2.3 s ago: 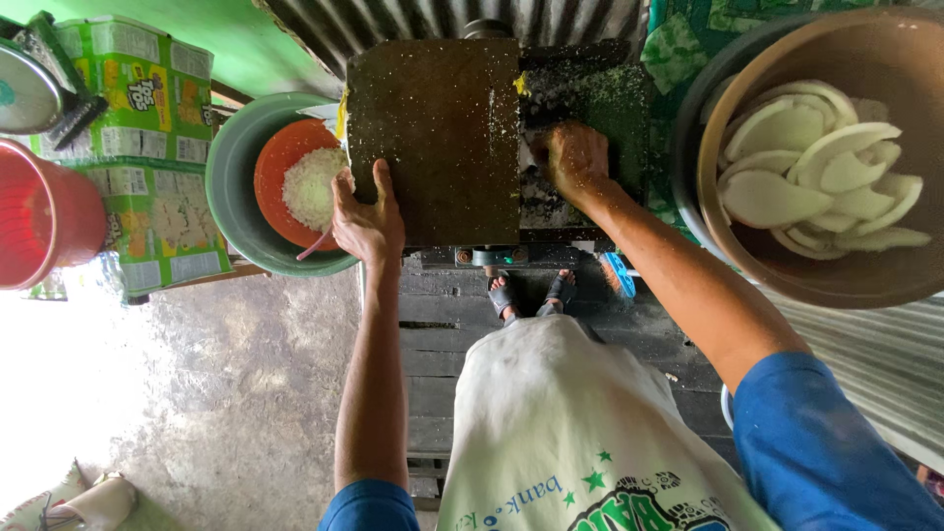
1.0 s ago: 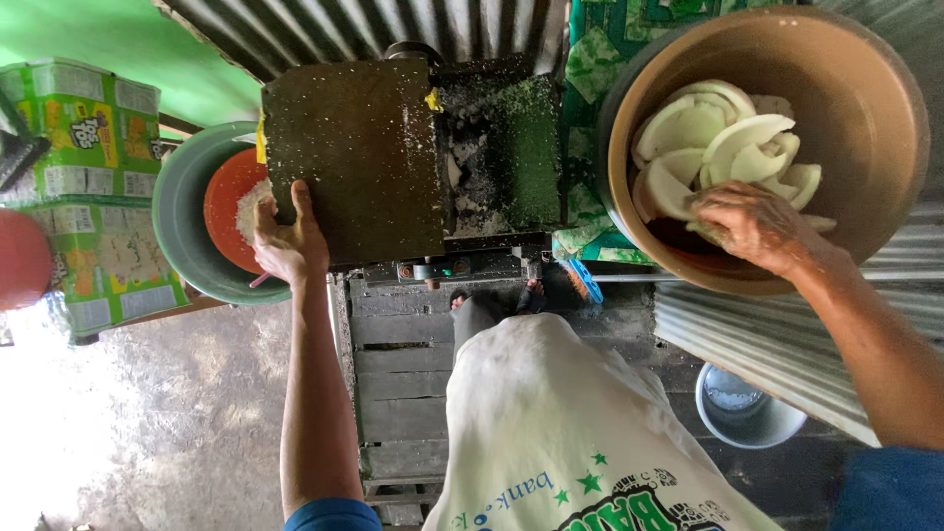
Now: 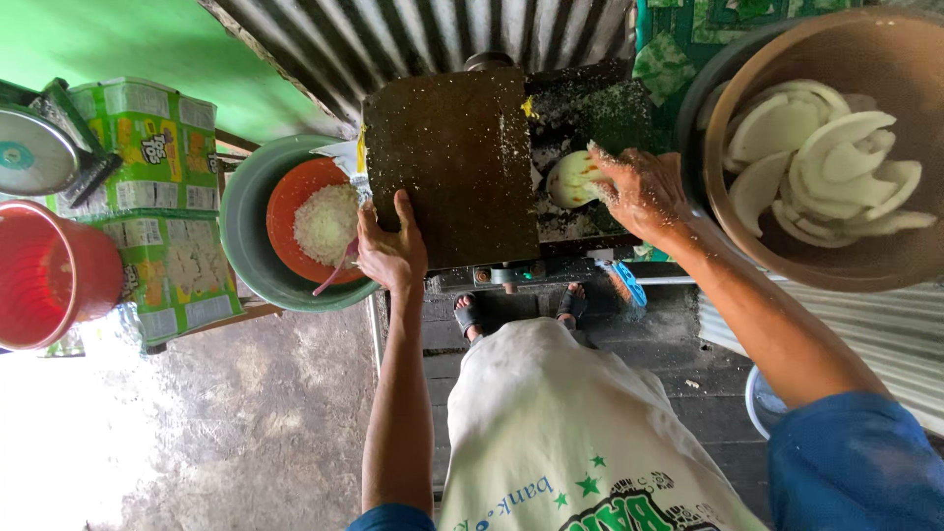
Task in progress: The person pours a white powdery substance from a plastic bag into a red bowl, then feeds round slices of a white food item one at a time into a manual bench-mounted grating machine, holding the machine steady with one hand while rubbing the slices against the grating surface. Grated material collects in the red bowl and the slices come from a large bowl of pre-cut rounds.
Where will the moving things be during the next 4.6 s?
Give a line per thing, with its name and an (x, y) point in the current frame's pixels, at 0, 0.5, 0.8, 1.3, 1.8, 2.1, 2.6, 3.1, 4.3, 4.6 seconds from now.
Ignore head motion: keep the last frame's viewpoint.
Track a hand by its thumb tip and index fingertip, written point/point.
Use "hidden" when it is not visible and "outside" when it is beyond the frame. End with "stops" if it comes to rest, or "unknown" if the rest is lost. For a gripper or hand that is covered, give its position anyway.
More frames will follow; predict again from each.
white coconut slice: (574, 178) (561, 183) (559, 184) (556, 182) (566, 174) (558, 155) (549, 157) (547, 158) (549, 172) (548, 175)
right hand: (593, 188)/(593, 148) (580, 197)/(574, 159) (578, 196)/(567, 157) (576, 196)/(573, 181) (565, 165)/(557, 147) (570, 164)/(570, 136) (563, 146)/(570, 152) (547, 148)/(549, 136) (572, 178)/(572, 166) (560, 158)/(558, 150)

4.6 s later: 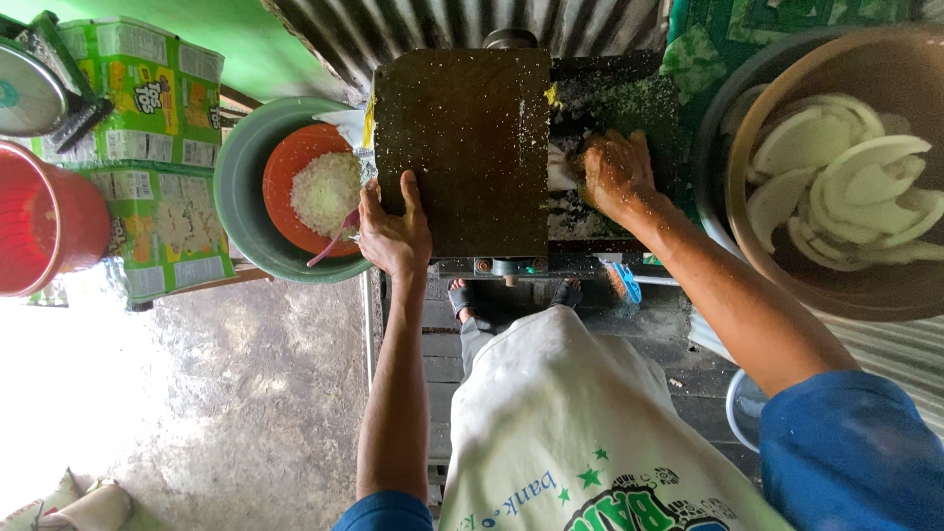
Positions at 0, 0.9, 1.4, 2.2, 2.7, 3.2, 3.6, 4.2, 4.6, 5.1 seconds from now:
right hand: (578, 151)/(577, 143) (590, 161)/(589, 166) (583, 150)/(581, 142) (576, 157)/(566, 141) (565, 159)/(560, 149) (573, 125)/(570, 137) (564, 152)/(555, 149) (564, 141)/(557, 158) (556, 159)/(551, 160) (566, 156)/(561, 154)

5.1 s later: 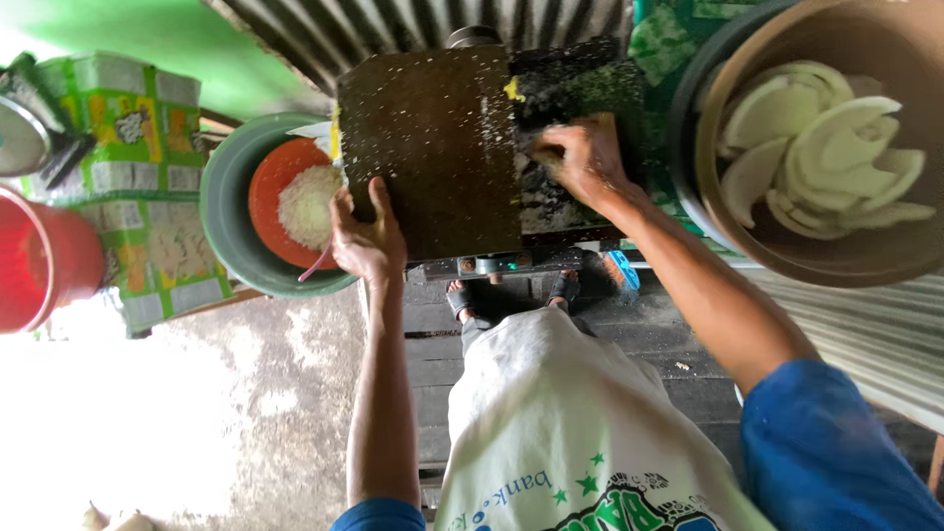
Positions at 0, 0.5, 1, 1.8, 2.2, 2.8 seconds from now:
white coconut slice: (749, 178) (749, 162) (790, 141) (556, 155) (548, 153) (544, 149)
right hand: (535, 144)/(530, 142) (747, 170)/(752, 159) (841, 135)/(827, 107) (583, 143)/(570, 122) (577, 143)/(569, 132) (566, 149)/(557, 123)

